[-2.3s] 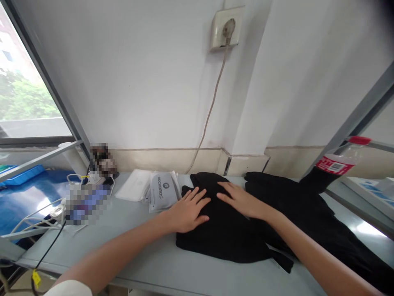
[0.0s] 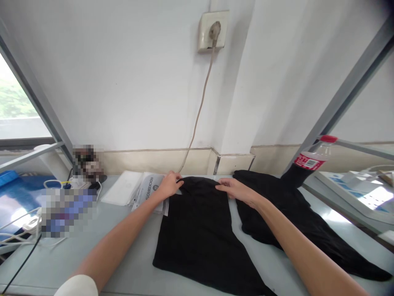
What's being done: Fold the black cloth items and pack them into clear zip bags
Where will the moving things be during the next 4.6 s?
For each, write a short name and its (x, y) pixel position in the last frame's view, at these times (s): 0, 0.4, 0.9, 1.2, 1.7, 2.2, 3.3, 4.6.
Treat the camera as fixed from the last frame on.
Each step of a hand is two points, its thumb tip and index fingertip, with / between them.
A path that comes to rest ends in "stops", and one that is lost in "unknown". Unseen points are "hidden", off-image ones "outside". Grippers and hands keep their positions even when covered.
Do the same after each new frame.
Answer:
black cloth face covering: (200, 232) (202, 228) (202, 208) (205, 212) (203, 216) (198, 202) (192, 196) (195, 211)
left hand: (183, 182)/(182, 181) (185, 175)/(183, 175) (181, 193)/(182, 194) (185, 219)/(185, 217) (199, 217)/(200, 212) (194, 230)/(197, 214) (180, 194)/(181, 202) (181, 203)/(183, 197)
right hand: (214, 186)/(220, 189) (217, 180)/(222, 181) (224, 190)/(225, 192) (225, 214)/(227, 220) (214, 197)/(207, 188) (208, 212)/(199, 198) (207, 206)/(201, 203) (198, 202)/(192, 191)

